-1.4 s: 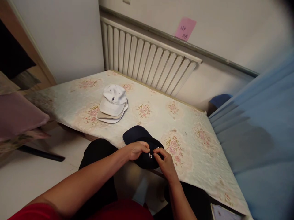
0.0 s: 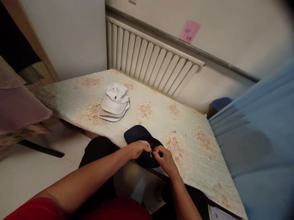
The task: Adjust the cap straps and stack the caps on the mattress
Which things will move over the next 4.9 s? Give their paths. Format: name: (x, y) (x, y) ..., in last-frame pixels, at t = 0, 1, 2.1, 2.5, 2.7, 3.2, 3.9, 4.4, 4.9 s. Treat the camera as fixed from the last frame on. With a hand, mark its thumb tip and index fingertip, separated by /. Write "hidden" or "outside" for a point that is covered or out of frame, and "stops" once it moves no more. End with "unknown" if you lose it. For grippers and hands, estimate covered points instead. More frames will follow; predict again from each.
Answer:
left hand: (150, 151)/(149, 148) (151, 152)/(150, 149) (150, 152)/(150, 150) (150, 153)/(150, 152) (149, 152)/(150, 151) (150, 156)/(150, 153) (148, 156)/(148, 156) (152, 154)/(151, 157) (151, 160)/(153, 157)
right hand: (155, 152)/(157, 156) (153, 154)/(155, 156) (155, 155)/(155, 155) (154, 155)/(154, 154) (154, 157)/(153, 155) (156, 158)/(155, 159) (156, 158)/(156, 159) (155, 160)/(153, 161) (155, 161)/(153, 161)

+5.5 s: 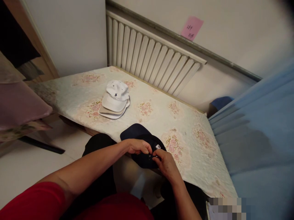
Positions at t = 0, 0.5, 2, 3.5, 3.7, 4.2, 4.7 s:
left hand: (149, 155)/(151, 154) (150, 151)/(149, 152) (137, 159)/(137, 157) (140, 160)/(139, 160) stops
right hand: (155, 158)/(153, 158) (157, 157)/(156, 157) (153, 160)/(153, 161) (147, 162)/(145, 163) (146, 162)/(143, 163) (146, 162)/(143, 162) (148, 163)/(145, 164)

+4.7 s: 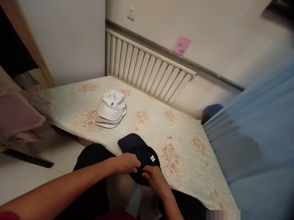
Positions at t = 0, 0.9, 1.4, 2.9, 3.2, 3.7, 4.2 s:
navy blue baseball cap: (142, 156) (142, 157) (143, 157) (140, 157) (158, 140) (154, 141) (154, 141)
left hand: (135, 172)/(134, 171) (134, 169)/(135, 169) (133, 168)/(135, 167) (132, 145)/(134, 142) (132, 147)/(132, 148) (149, 157)/(153, 151) (145, 141)/(145, 142)
right hand: (144, 174)/(141, 176) (140, 175)/(137, 175) (138, 173)/(134, 174) (143, 154)/(141, 154) (172, 136)/(172, 133) (164, 143)/(163, 139) (162, 145)/(161, 142)

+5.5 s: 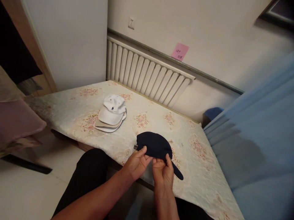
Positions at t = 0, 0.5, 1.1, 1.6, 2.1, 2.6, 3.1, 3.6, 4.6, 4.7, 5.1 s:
navy blue baseball cap: (157, 147) (154, 149) (157, 149) (157, 149) (155, 150) (155, 151) (153, 150) (156, 152) stops
left hand: (148, 147)/(150, 144) (151, 150)/(152, 149) (145, 145)/(148, 143) (140, 142)/(144, 139) (147, 148)/(151, 146) (147, 149)/(150, 147) (146, 149)/(149, 147) (146, 150)/(149, 148) (146, 150)/(144, 148) (146, 150)/(144, 149) (149, 154)/(144, 156)
right hand: (166, 153)/(165, 149) (161, 153)/(159, 150) (164, 153)/(163, 148) (166, 153)/(165, 149) (163, 153)/(160, 149) (162, 154)/(159, 151) (161, 155)/(160, 152) (159, 156)/(158, 154) (157, 155)/(156, 153) (158, 156)/(157, 153) (153, 156)/(150, 156)

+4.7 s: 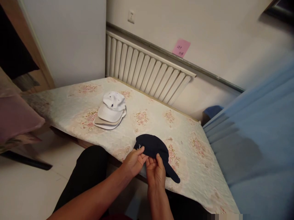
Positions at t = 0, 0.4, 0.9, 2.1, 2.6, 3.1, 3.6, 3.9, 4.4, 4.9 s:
navy blue baseball cap: (154, 150) (153, 151) (154, 151) (155, 151) (155, 151) (155, 149) (156, 148) (154, 144) (153, 133) (159, 137)
left hand: (146, 147)/(143, 146) (149, 151)/(144, 153) (148, 150)/(144, 151) (142, 145)/(144, 143) (143, 145)/(144, 144) (144, 144)/(144, 142) (140, 142)/(143, 139) (135, 137)/(140, 134) (139, 129)/(142, 127) (143, 132)/(146, 130)
right hand: (157, 153)/(156, 150) (153, 153)/(149, 153) (154, 154)/(150, 152) (161, 151)/(159, 148) (160, 151)/(157, 146) (158, 148)/(155, 144) (159, 147)/(159, 146) (162, 143)/(164, 141) (167, 135)/(167, 132) (171, 145)/(172, 141)

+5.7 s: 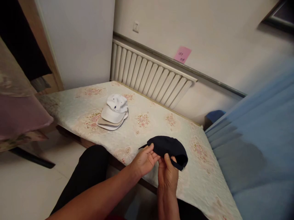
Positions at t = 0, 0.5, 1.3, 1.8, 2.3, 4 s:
navy blue baseball cap: (166, 150) (162, 150) (151, 131) (145, 129) (144, 130) (150, 136)
left hand: (154, 144)/(156, 143) (152, 140)/(155, 140) (147, 130)/(150, 128) (145, 131)/(146, 132) (142, 129)/(143, 131) (136, 125)/(144, 126)
right hand: (167, 153)/(168, 150) (169, 156)/(172, 151) (161, 140)/(163, 137) (148, 137)/(146, 136) (151, 137)/(150, 137) (160, 141)/(161, 138)

